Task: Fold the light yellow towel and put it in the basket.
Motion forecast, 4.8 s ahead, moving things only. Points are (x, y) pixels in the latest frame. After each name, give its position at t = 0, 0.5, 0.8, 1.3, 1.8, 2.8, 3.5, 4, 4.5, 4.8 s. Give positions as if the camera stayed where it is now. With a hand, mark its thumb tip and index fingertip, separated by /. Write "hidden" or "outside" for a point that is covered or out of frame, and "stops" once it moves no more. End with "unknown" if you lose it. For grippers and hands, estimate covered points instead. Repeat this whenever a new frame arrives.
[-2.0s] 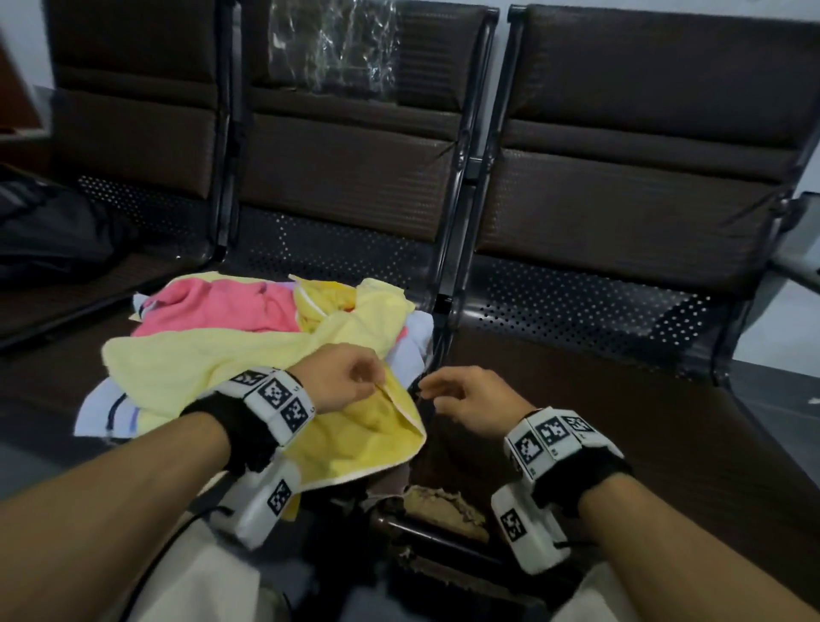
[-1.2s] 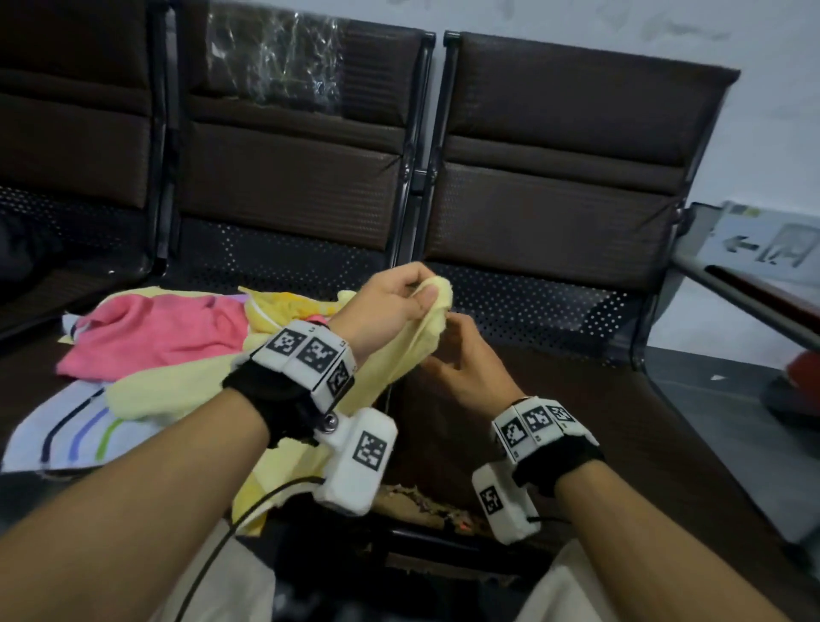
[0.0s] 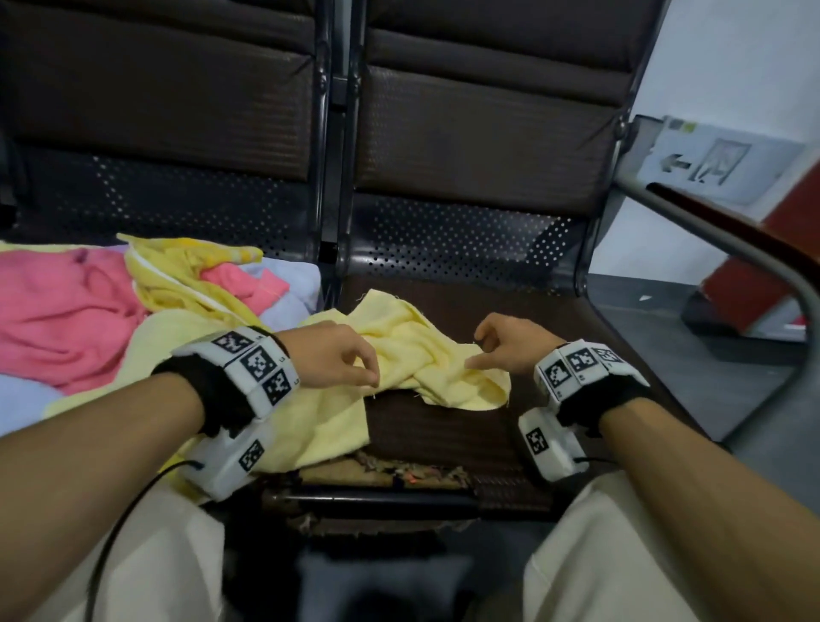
light yellow towel: (384, 357) (401, 348) (400, 348) (417, 367) (389, 359) (374, 350) (377, 365) (380, 364) (357, 368) (345, 376)
left hand: (382, 373)/(380, 381) (382, 351)/(371, 336) (383, 304)/(418, 287) (391, 349)/(415, 307) (337, 338)/(367, 304) (369, 291)/(368, 291) (403, 289)/(411, 306) (386, 313)/(402, 308) (371, 279)/(367, 289) (359, 310)/(358, 313)
right hand: (460, 363)/(476, 341) (505, 298)/(503, 298) (474, 293)/(472, 290) (478, 422)/(484, 406) (442, 330)/(443, 329) (405, 327)/(413, 318) (399, 288)/(407, 296) (398, 290)/(409, 300) (393, 329)/(415, 340) (397, 306)/(416, 315)

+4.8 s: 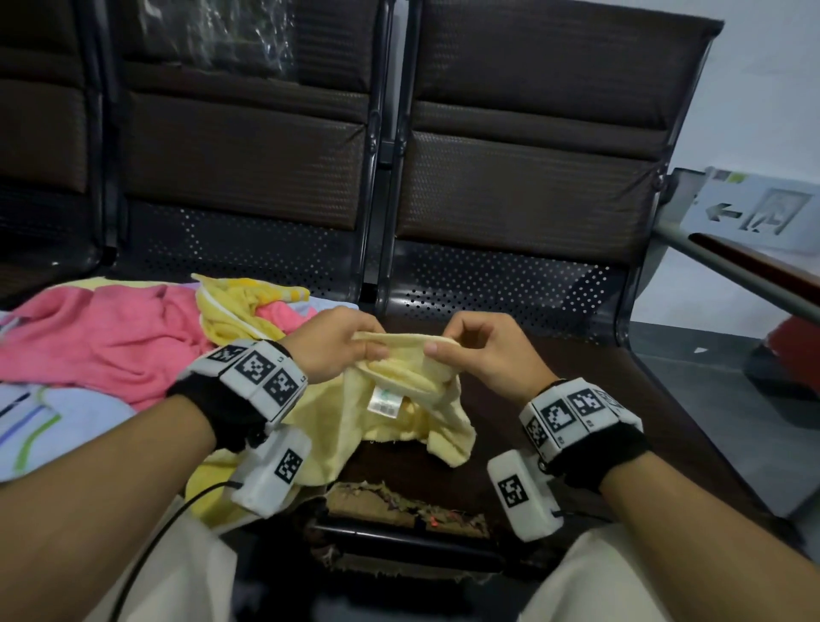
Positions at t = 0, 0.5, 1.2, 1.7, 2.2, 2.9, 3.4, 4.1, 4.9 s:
light yellow towel: (372, 410) (359, 382) (371, 389) (380, 399) (417, 347) (439, 357) (436, 390) (419, 405) (404, 406)
left hand: (391, 350)/(389, 353) (310, 275)/(319, 272) (257, 279)/(287, 282) (282, 312)/(306, 306) (292, 207)/(314, 212) (267, 195)/(282, 202) (315, 260)/(333, 267) (398, 273)/(401, 274) (401, 297)/(413, 306)
right hand: (425, 348)/(443, 358) (425, 395)/(436, 391) (521, 361)/(524, 355) (534, 369)/(542, 368) (633, 263)/(608, 251) (664, 216)/(658, 223) (600, 312)/(587, 302) (458, 306)/(443, 295) (397, 319)/(426, 303)

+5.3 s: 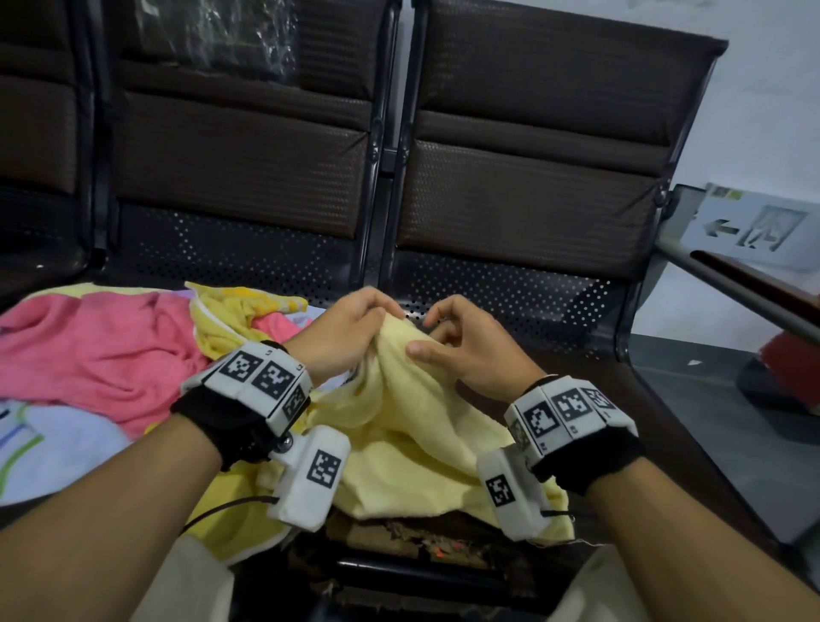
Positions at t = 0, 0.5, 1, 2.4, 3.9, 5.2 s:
light yellow towel: (410, 430) (398, 436) (402, 435) (516, 234) (470, 451) (452, 423)
left hand: (380, 306)/(404, 317) (393, 326)/(399, 317) (387, 327)/(382, 328) (409, 146)/(442, 149) (443, 505)/(445, 465) (414, 405)/(407, 398)
right hand: (402, 350)/(422, 331) (442, 391)/(443, 375) (478, 386)/(481, 377) (639, 206)/(627, 225) (526, 511)/(492, 484) (490, 407)/(518, 428)

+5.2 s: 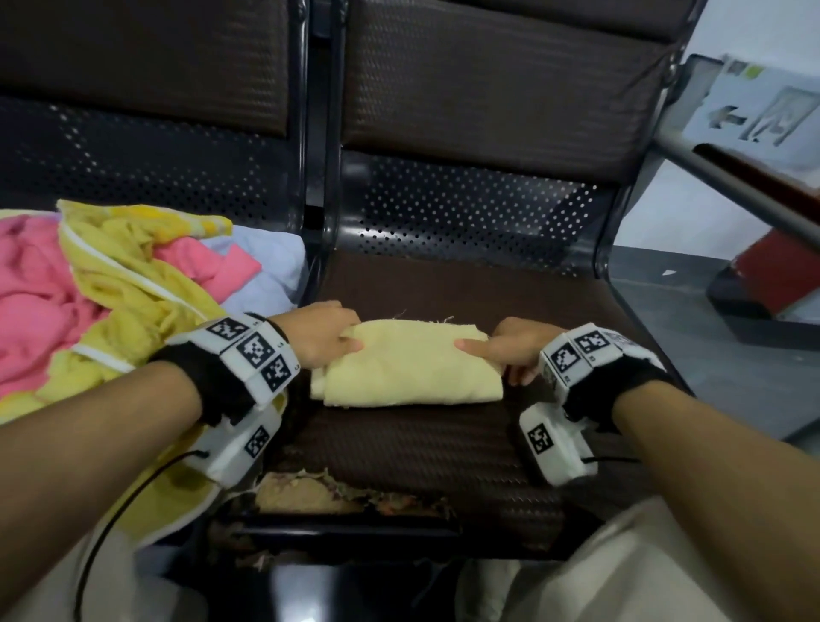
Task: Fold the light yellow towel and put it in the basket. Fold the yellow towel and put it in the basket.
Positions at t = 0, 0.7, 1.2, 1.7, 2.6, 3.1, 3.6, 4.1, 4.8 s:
light yellow towel: (407, 363) (436, 420) outside outside outside hidden hidden hidden hidden
yellow towel with white trim: (141, 308) (141, 308) (141, 308) (141, 308) (141, 308) (141, 308) (141, 308) (171, 393) (363, 363)
left hand: (364, 344)/(359, 334) (462, 439)/(464, 364) (772, 422)/(698, 330) outside outside (559, 306)/(561, 315) (134, 340)/(154, 320) (148, 347)/(161, 302) (285, 276)/(270, 292)
right hand: (453, 340)/(485, 359) (467, 326)/(479, 308) outside outside outside (657, 368)/(637, 363) (232, 328)/(249, 317) (231, 305)/(230, 315) (542, 138)/(520, 135)

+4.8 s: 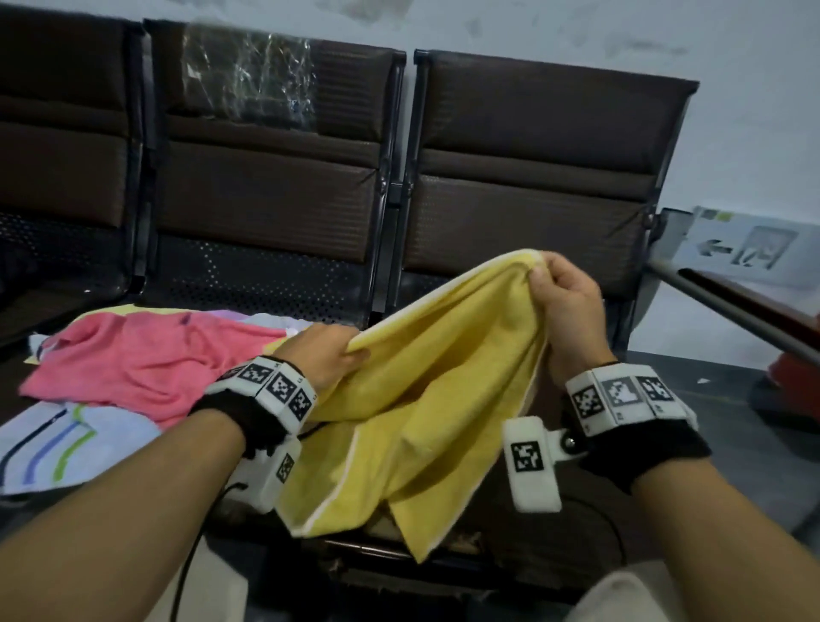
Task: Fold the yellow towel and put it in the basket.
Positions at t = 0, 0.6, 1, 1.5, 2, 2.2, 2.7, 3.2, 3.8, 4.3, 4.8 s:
yellow towel with white trim: (423, 404) (446, 453) (435, 462) (414, 451) (380, 430) (372, 419) (377, 413) (376, 423) (370, 434) (383, 425) (384, 425)
left hand: (372, 349)/(361, 359) (416, 385)/(395, 387) (414, 438)/(422, 431) (420, 342)/(413, 359) (386, 342)/(407, 343) (391, 324)/(395, 325) (415, 349)/(398, 333) (370, 341)/(383, 330) (382, 330)/(387, 329) (307, 339)/(335, 311) (266, 333)/(301, 299)
right hand: (530, 270)/(515, 269) (477, 415)/(476, 406) (498, 541)/(475, 509) (461, 447)/(465, 441) (404, 367)/(411, 369) (401, 353)/(408, 357) (406, 343)/(408, 341) (422, 387)/(448, 388) (407, 379)/(425, 371) (485, 405)/(506, 390) (504, 371)/(501, 368)

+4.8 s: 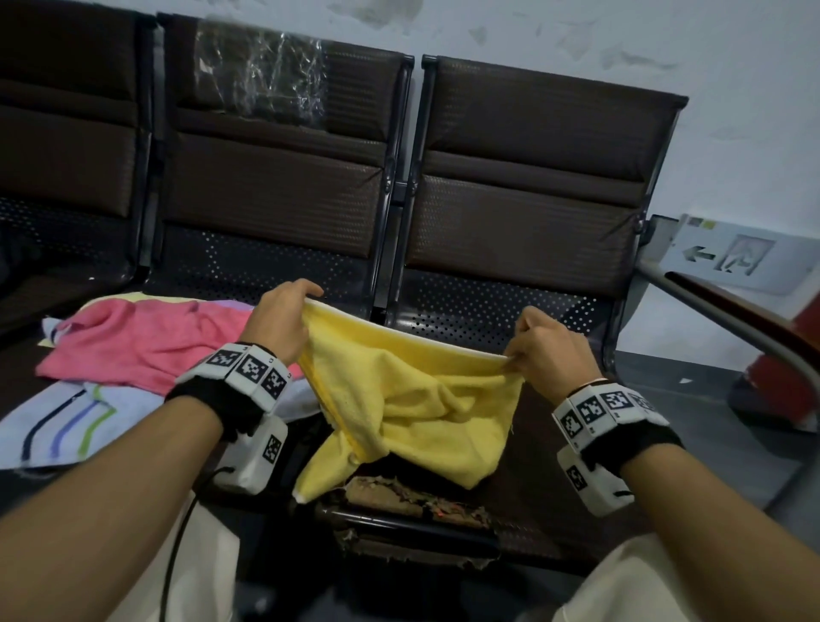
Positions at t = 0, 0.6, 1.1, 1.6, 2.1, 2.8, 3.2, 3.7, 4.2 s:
yellow towel with white trim: (407, 398) (408, 400) (446, 361) (484, 298) (460, 387) (440, 407) (438, 413) (440, 410) (432, 406)
left hand: (284, 320)/(317, 289) (284, 317)/(310, 299) (324, 271)/(336, 269) (331, 158)/(348, 155) (376, 279)/(374, 266) (412, 304)/(423, 297) (429, 316)/(431, 312) (431, 320)/(442, 315) (385, 298)/(403, 302)
right hand: (505, 361)/(503, 358) (507, 364)/(523, 362) (587, 274)/(582, 287) (675, 178)/(672, 209) (575, 316)/(568, 330) (453, 321)/(451, 319) (431, 327)/(434, 326) (433, 315)/(445, 319) (449, 354)/(453, 319)

